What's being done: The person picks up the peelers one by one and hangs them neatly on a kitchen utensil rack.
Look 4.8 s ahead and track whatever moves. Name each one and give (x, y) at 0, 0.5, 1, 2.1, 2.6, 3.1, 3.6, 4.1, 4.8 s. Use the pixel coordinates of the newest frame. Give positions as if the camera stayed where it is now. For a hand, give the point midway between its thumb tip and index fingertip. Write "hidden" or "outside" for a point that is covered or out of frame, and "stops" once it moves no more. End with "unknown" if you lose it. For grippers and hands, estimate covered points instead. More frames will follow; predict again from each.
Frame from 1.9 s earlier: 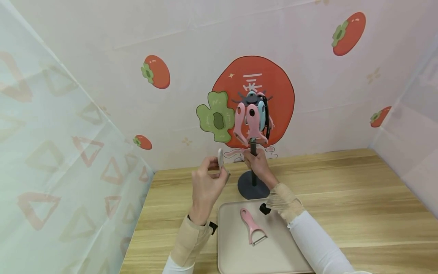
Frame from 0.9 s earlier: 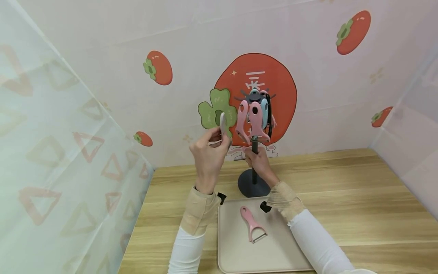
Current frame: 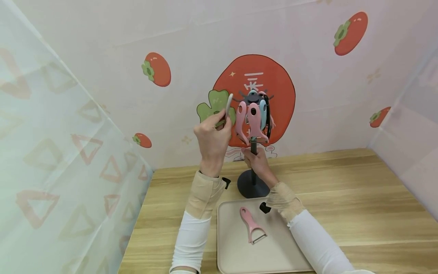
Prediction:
white peeler: (227, 110) (231, 108) (234, 109) (235, 113) stops
left hand: (224, 111) (227, 110) (230, 110) (233, 115) (230, 120) (228, 144) (237, 181) (241, 209) (246, 221)

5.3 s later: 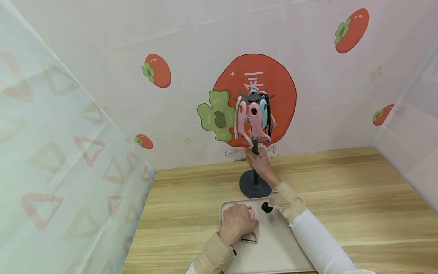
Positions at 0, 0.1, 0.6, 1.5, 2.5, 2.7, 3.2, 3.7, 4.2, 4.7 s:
pink peeler: (253, 225) (251, 224) (245, 209) (233, 187) (222, 150) (220, 144) (222, 125) (224, 113) (231, 103) (235, 100)
left hand: (247, 223) (246, 223) (241, 213) (232, 189) (218, 152) (216, 145) (219, 126) (223, 114) (229, 104) (233, 102)

